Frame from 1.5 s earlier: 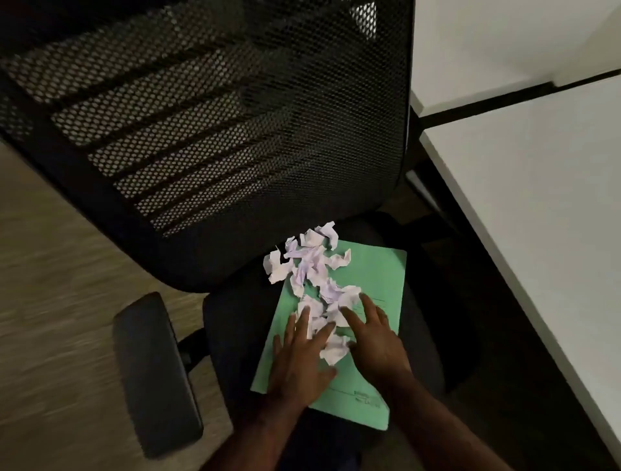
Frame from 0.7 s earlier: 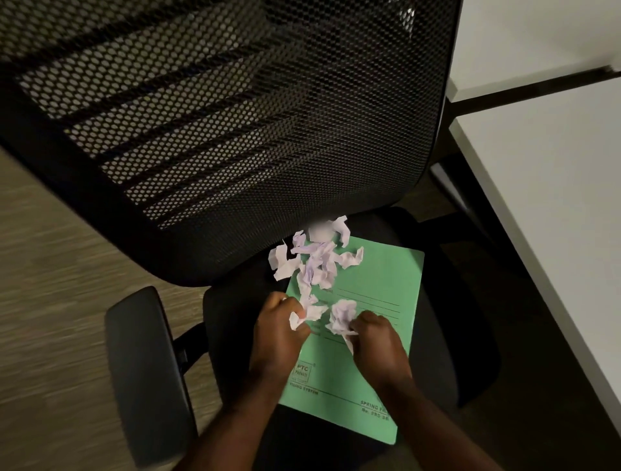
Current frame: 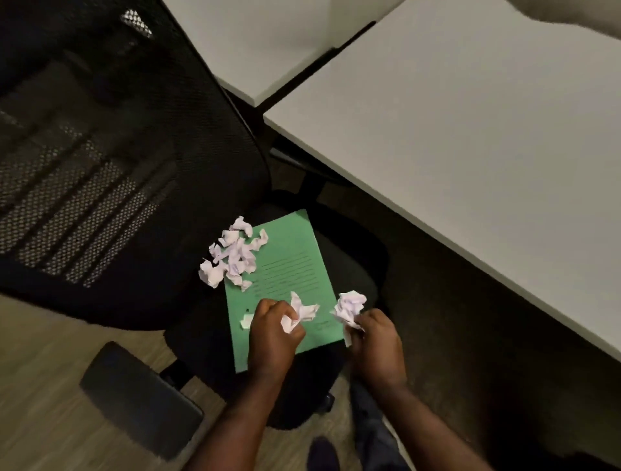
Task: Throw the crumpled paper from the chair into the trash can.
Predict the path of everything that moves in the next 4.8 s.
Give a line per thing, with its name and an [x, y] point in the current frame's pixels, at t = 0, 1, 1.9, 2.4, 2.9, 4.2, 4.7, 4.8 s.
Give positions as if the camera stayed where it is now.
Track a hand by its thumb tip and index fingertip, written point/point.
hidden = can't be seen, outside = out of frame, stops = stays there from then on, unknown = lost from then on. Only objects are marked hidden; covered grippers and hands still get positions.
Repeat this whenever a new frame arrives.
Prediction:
crumpled white paper bunch: [299, 312] outside outside hidden hidden hidden hidden hidden
crumpled white paper bunch: [348, 309] outside outside hidden hidden hidden hidden hidden
crumpled white paper scraps: [212, 274] [212, 274] [212, 274] [212, 274] [212, 274] [212, 274] [217, 265] [222, 264]
small crumpled paper scrap: [240, 282] [240, 282] [240, 282] [240, 282] [240, 282] [247, 284] [267, 300] [275, 305]
left hand: [297, 331]/[297, 321] outside outside [575, 446]/[569, 391] [330, 354]/[307, 312] [241, 323]/[242, 313] [232, 292]/[222, 265] [234, 288]/[229, 262]
right hand: [349, 334]/[350, 333] outside outside outside [383, 371]/[401, 331] [250, 288]/[227, 268] [271, 306]/[262, 304] [279, 314]/[270, 311]

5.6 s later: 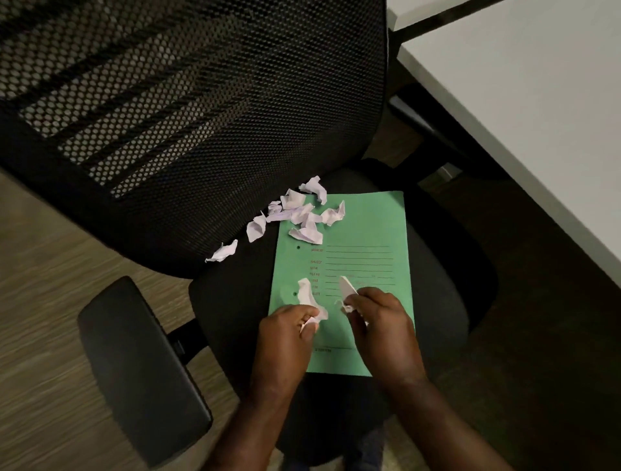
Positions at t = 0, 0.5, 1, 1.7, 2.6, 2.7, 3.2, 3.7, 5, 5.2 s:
crumpled white paper scraps: [310, 301] [432, 385] outside outside hidden hidden hidden hidden hidden hidden
small crumpled paper scrap: [347, 293] [476, 430] outside outside hidden hidden hidden hidden hidden hidden
crumpled white paper scraps: [223, 252] [223, 252] [223, 252] [223, 252] [223, 252] [223, 252] [223, 252] [230, 246] [280, 234] [288, 244]
crumpled white paper bunch: [308, 211] [308, 211] [308, 211] [308, 211] [308, 211] [308, 211] [308, 211] [308, 211] [326, 253] [342, 270]
crumpled white paper pieces: hidden hidden hidden hidden hidden hidden hidden hidden [306, 259] [319, 275]
left hand: [313, 322]/[318, 308] [439, 430]/[455, 425] outside outside outside/[561, 444] [476, 458]/[495, 401] [319, 307]/[294, 262] [274, 244]/[253, 224] [289, 219]/[281, 222] [299, 227]/[295, 229]
right hand: [352, 317]/[347, 303] outside/[493, 463] outside outside outside outside [396, 357]/[416, 316] [362, 296]/[364, 266] [327, 264]/[322, 251] [337, 265]/[341, 266]

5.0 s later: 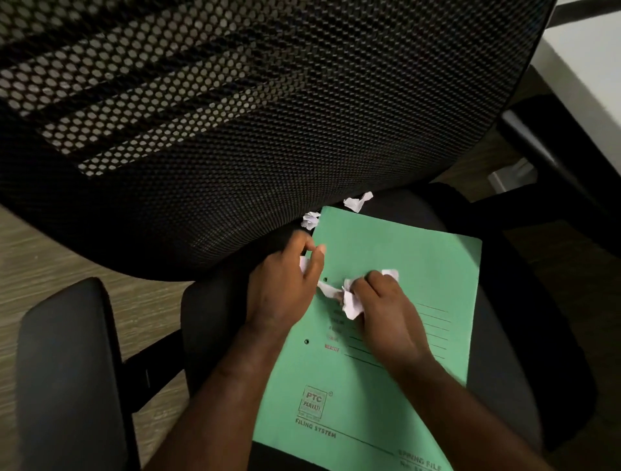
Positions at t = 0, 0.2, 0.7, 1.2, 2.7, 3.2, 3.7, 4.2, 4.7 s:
crumpled white paper scraps: [305, 263] [312, 280] [327, 385] outside outside hidden hidden hidden hidden
crumpled white paper bunch: [357, 294] [376, 328] [459, 422] outside outside hidden hidden hidden hidden
crumpled white paper pieces: [330, 290] [343, 319] [376, 314] [376, 314] [376, 314] [376, 314] [376, 314] [376, 314] [381, 330]
left hand: [321, 248]/[309, 248] [333, 262]/[326, 262] [359, 375]/[351, 370] outside outside outside outside [428, 407]/[441, 349] [401, 342]/[387, 315]
right hand: [357, 311]/[354, 293] [372, 321]/[377, 327] [471, 407]/[441, 417] outside unknown

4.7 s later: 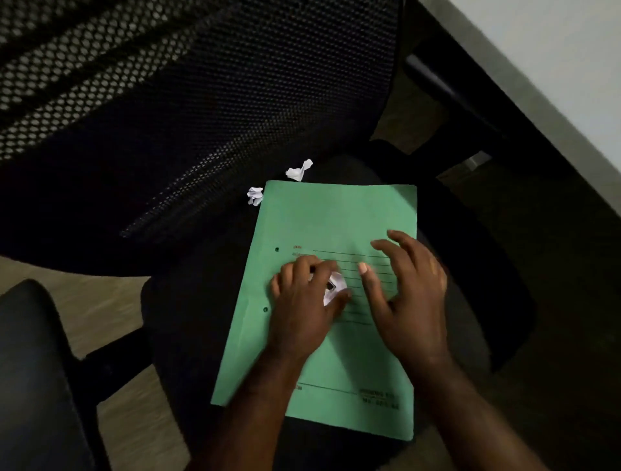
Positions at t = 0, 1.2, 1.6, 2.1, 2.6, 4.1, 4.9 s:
crumpled white paper pieces: [334, 287] [260, 192] [279, 220] [379, 337] outside hidden hidden
small crumpled paper scrap: [299, 171] [317, 173] [351, 224] [508, 396] outside hidden hidden
left hand: [349, 292]/[334, 271] [254, 190]/[256, 198] [277, 220]/[271, 233] [405, 349]/[363, 379] outside outside outside/[435, 402]
right hand: [365, 265]/[374, 244] [311, 189]/[306, 190] [339, 234]/[331, 237] [468, 398]/[459, 387] outside outside outside

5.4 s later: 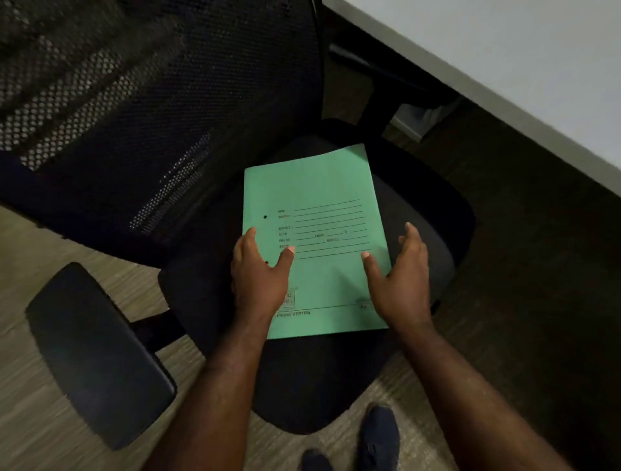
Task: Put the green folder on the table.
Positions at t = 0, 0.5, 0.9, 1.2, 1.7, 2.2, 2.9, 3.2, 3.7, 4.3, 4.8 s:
green folder: [313, 243] [314, 250] [357, 213] [542, 99] hidden hidden outside outside outside outside outside
left hand: [290, 244]/[251, 225] [277, 246]/[250, 246] [298, 213]/[233, 189] [501, 9]/outside unknown
right hand: [365, 252]/[409, 222] [359, 246]/[381, 234] [449, 236]/[494, 216] unknown

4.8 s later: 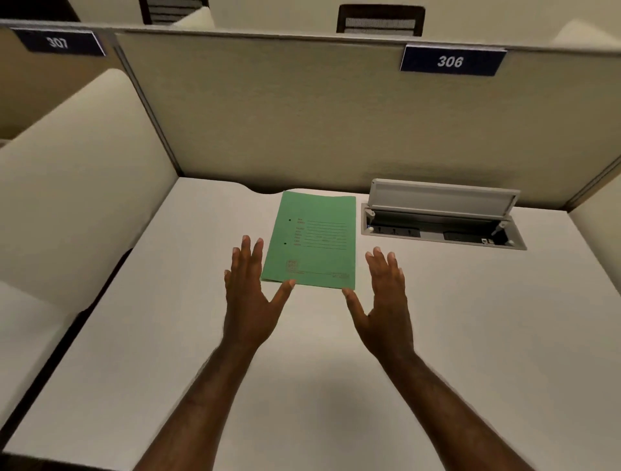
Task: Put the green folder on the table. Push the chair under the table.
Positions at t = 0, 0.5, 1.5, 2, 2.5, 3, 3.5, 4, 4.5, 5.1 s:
left hand: [291, 277]/[257, 238] outside unknown
right hand: [348, 288]/[371, 253] outside/[372, 442] unknown

